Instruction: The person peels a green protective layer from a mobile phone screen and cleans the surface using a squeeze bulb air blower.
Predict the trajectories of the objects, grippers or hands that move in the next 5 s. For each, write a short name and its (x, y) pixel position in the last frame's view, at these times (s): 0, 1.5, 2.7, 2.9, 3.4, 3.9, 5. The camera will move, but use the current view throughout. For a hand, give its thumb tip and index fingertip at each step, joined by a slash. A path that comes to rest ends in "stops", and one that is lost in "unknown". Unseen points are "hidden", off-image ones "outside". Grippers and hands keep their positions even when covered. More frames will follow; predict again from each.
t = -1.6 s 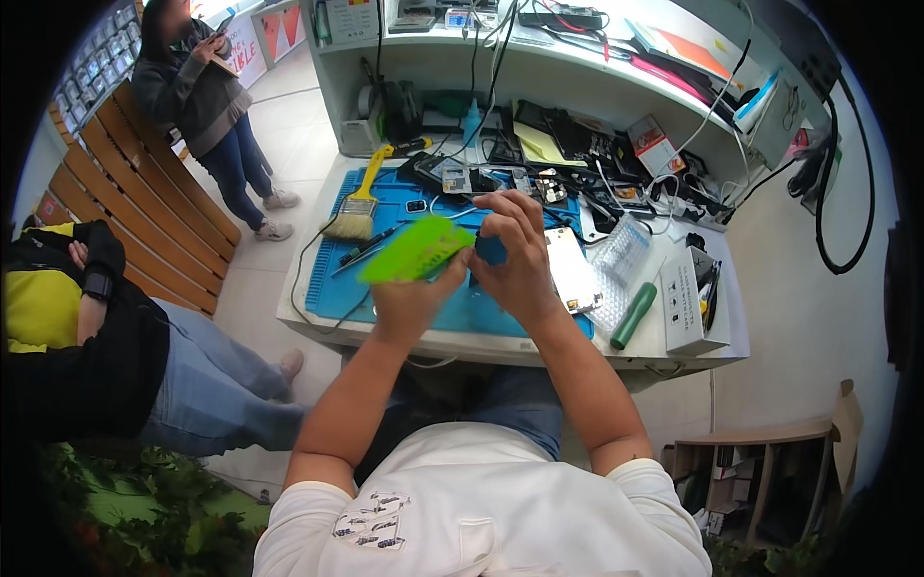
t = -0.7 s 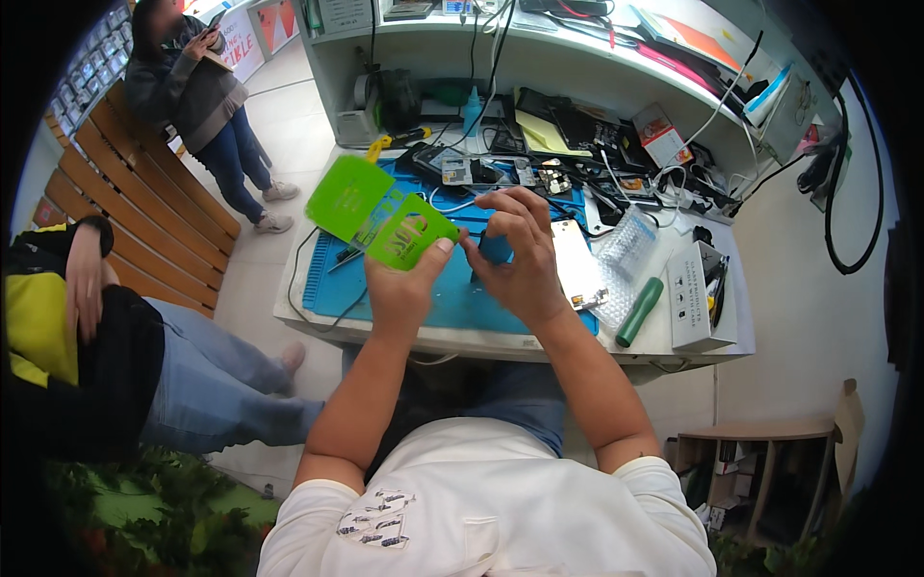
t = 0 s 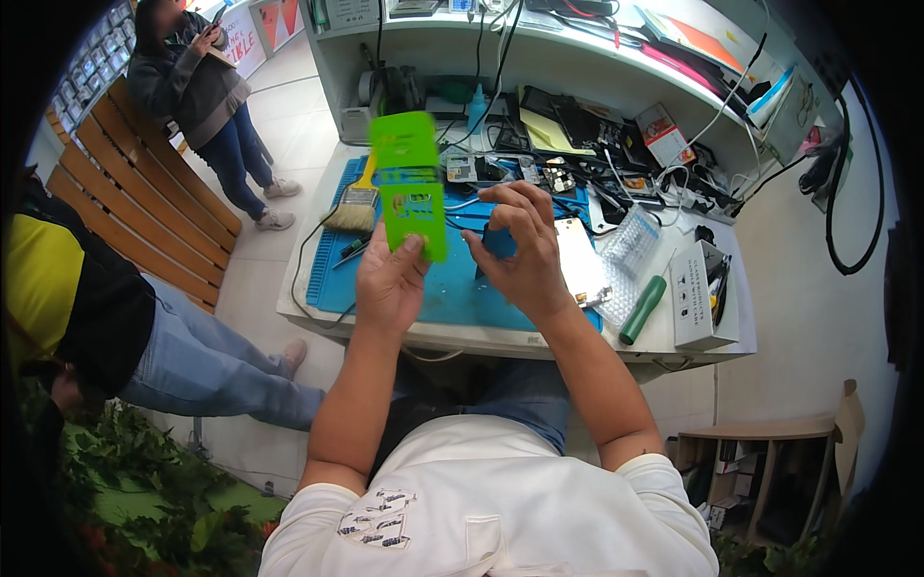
green screen protector sheet: (409, 185) (435, 258) (467, 222) (485, 211) (492, 184) (506, 206) (450, 182)
black mobile phone: (498, 242) (497, 244) (503, 238) (508, 234) (522, 225) (529, 222) (492, 235)
left hand: (406, 231)/(409, 210) (479, 240)/(463, 228) (483, 229)/(474, 222) (490, 221)/(481, 207) (501, 220)/(492, 191) (507, 227)/(497, 216) (475, 225)/(475, 202)
right hand: (469, 236)/(492, 225) (476, 237)/(491, 222) (483, 227)/(495, 215) (487, 222)/(488, 197) (498, 215)/(509, 195) (499, 216)/(515, 193) (473, 229)/(486, 208)

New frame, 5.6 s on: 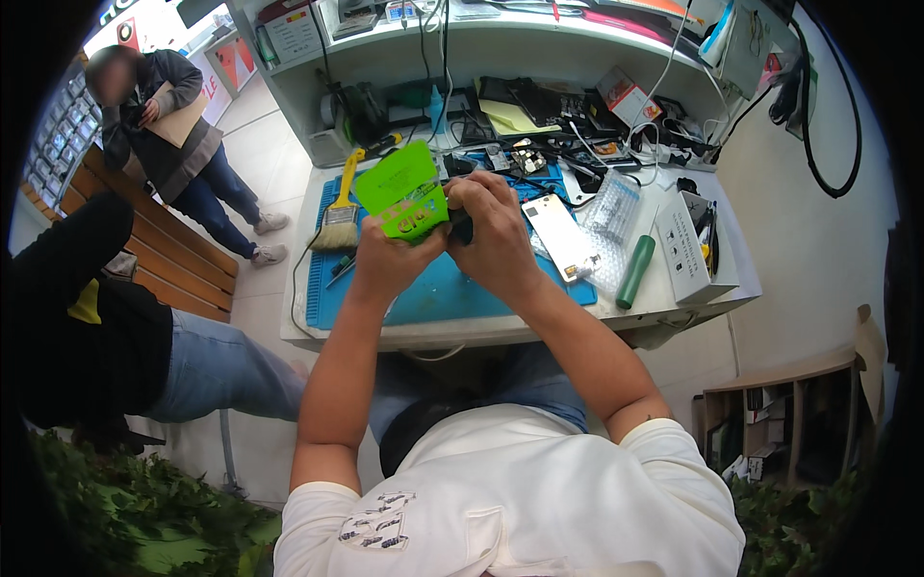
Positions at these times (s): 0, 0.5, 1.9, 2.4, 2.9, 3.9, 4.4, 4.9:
green screen protector sheet: (404, 195) (399, 196) (421, 243) (427, 245) (403, 214) (458, 245) (403, 192) (362, 175)
black mobile phone: (461, 226) (458, 226) (463, 232) (464, 233) (463, 231) (483, 242) (469, 220) (464, 209)
left hand: (446, 228)/(442, 208) (443, 229)/(437, 217) (455, 268)/(446, 244) (457, 271)/(446, 246) (446, 240)/(440, 225) (447, 225)/(445, 214) (442, 211)/(433, 200) (416, 195)/(414, 198)
right hand: (449, 225)/(449, 202) (448, 229)/(450, 202) (468, 225)/(452, 195) (471, 222)/(452, 194) (480, 219)/(453, 201) (482, 224)/(460, 205) (460, 222)/(464, 177) (439, 225)/(477, 169)

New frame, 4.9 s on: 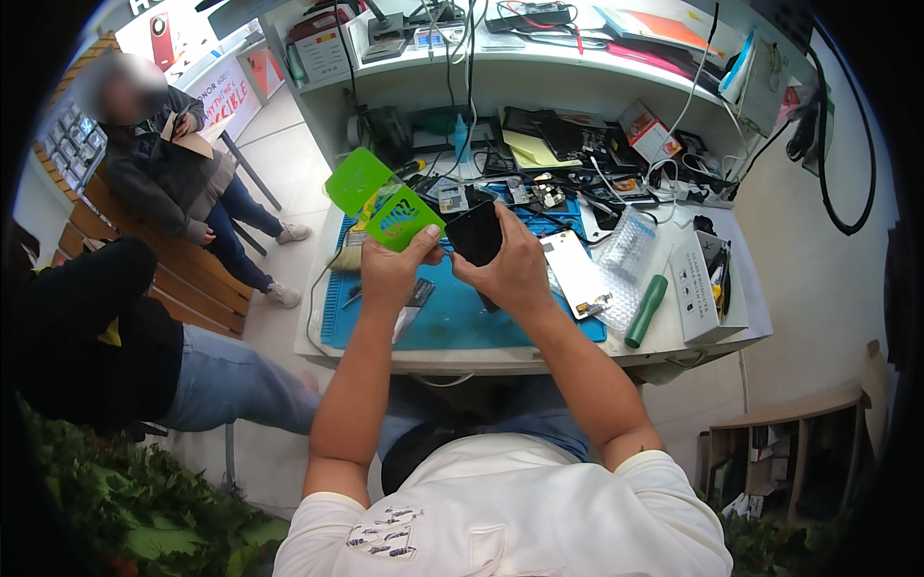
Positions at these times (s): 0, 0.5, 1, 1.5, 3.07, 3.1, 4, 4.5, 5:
green screen protector sheet: (383, 202) (388, 209) (392, 213) (401, 219) (418, 224) (415, 224) (419, 224) (445, 224) (419, 241)
black mobile phone: (481, 241) (482, 255) (483, 261) (483, 272) (469, 306) (469, 307) (484, 302) (485, 310) (491, 306)
left hand: (434, 225)/(433, 228) (436, 242)/(432, 245) (438, 248)/(435, 249) (445, 258)/(439, 261) (456, 264)/(452, 269) (456, 264)/(452, 269) (452, 274)/(445, 270) (462, 279)/(451, 276) (454, 289)/(444, 285)
right hand: (456, 256)/(496, 202) (464, 274)/(493, 214) (466, 283)/(497, 221) (473, 296)/(490, 234) (464, 336)/(472, 279) (464, 336)/(472, 278) (481, 328)/(480, 273) (480, 335)/(478, 281) (482, 339)/(527, 255)

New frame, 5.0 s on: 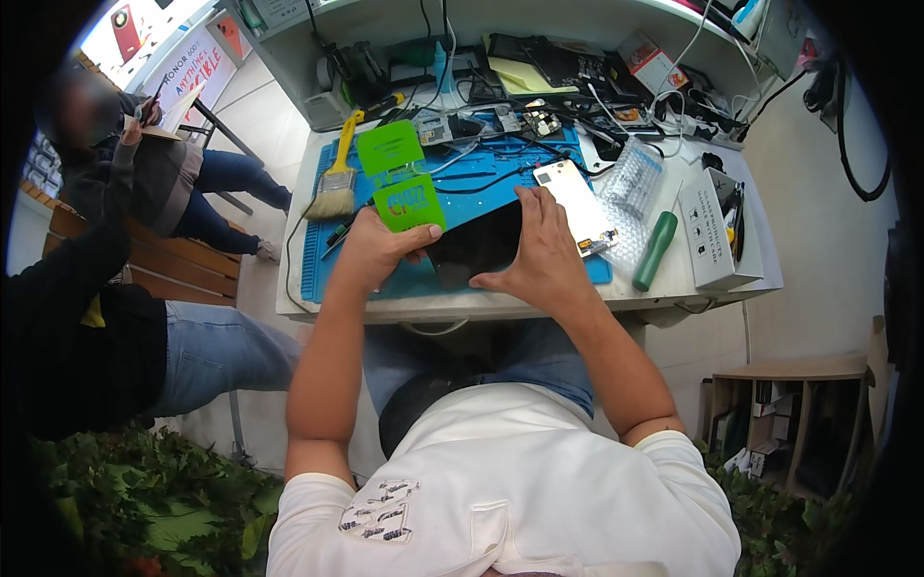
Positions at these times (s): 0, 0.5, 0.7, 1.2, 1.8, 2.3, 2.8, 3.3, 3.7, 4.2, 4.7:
green screen protector sheet: (399, 177) (405, 208) (418, 199) (447, 172) (462, 156) (465, 151) (461, 156) (428, 128) (388, 142) (376, 165) (384, 176)
black mobile phone: (484, 245) (481, 259) (482, 264) (478, 266) (476, 267) (483, 268) (485, 271) (485, 247) (493, 202) (489, 213) (487, 226)
left hand: (441, 228)/(430, 224) (449, 259)/(440, 257) (456, 252)/(451, 247) (483, 224)/(480, 223) (497, 201)/(494, 209) (500, 196)/(495, 201) (499, 192)/(494, 197) (480, 175)/(473, 173) (455, 171)/(449, 168) (438, 191)/(433, 197) (444, 202)/(436, 202)
right hand: (475, 281)/(522, 188) (455, 303)/(508, 194) (456, 304)/(508, 194) (456, 309)/(510, 196) (456, 314)/(508, 200) (460, 322)/(512, 198) (462, 331)/(510, 197) (468, 312)/(511, 175) (474, 228)/(515, 158) (475, 246)/(503, 161) (484, 263)/(491, 176)

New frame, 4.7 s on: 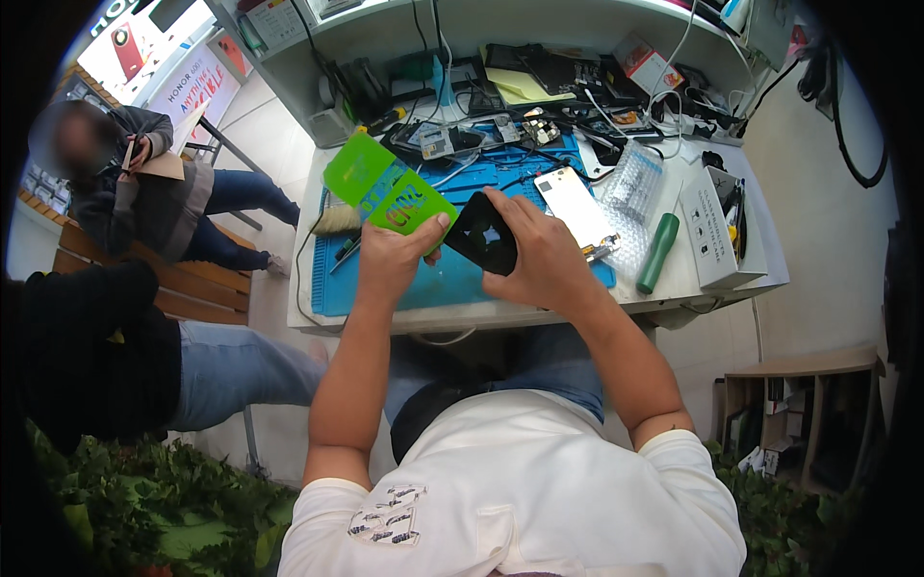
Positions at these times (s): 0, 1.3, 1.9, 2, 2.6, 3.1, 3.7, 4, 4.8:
green screen protector sheet: (387, 192) (403, 196) (391, 189) (386, 188) (367, 241) (372, 249) (442, 214) (458, 205) (494, 225)
black mobile phone: (489, 237) (483, 259) (486, 253) (487, 250) (492, 246) (492, 248) (498, 248) (498, 247) (508, 248)
left hand: (446, 215)/(438, 216) (457, 213)/(448, 210) (452, 219)/(445, 213) (448, 225)/(439, 217) (433, 257)/(419, 244) (428, 264)/(418, 250) (458, 253)/(453, 233) (470, 251)/(468, 225) (490, 248)/(489, 225)
right hand: (488, 273)/(491, 188) (492, 289)/(475, 213) (502, 280)/(476, 220) (504, 272)/(468, 219) (525, 250)/(547, 204) (541, 236)/(549, 222) (544, 231)/(548, 222) (543, 234)/(547, 221) (538, 245)/(539, 226)

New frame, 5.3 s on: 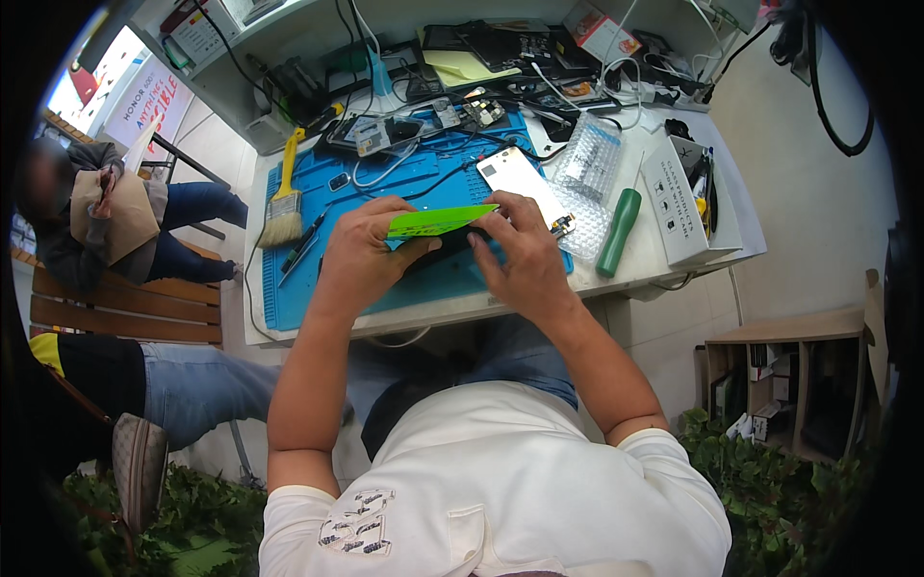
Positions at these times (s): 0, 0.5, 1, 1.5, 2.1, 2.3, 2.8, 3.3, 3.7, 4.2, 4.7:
green screen protector sheet: (439, 221) (444, 229) (464, 271) (474, 301) (459, 312) (469, 300) (475, 300) (476, 294) (476, 295) (475, 297) (495, 270)
black mobile phone: (452, 244) (449, 247) (452, 242) (455, 245) (444, 238) (450, 231) (454, 232) (469, 232) (473, 230) (471, 230) (484, 226)
left hand: (434, 246)/(427, 223) (435, 249)/(425, 227) (429, 268)/(437, 244) (434, 281)/(442, 253) (429, 275)/(428, 247) (437, 266)/(437, 240) (438, 263)/(442, 239) (434, 256)/(443, 236) (437, 260)/(443, 237) (436, 262)/(443, 238) (445, 252)/(455, 231)
right hand: (477, 240)/(474, 219) (468, 240)/(467, 222) (468, 238)/(474, 229) (474, 243)/(486, 239) (463, 225)/(478, 223) (462, 219)/(478, 219) (463, 223)/(480, 221) (485, 209)/(489, 208) (501, 224)/(504, 211) (500, 238)/(500, 218) (492, 244)/(499, 221)

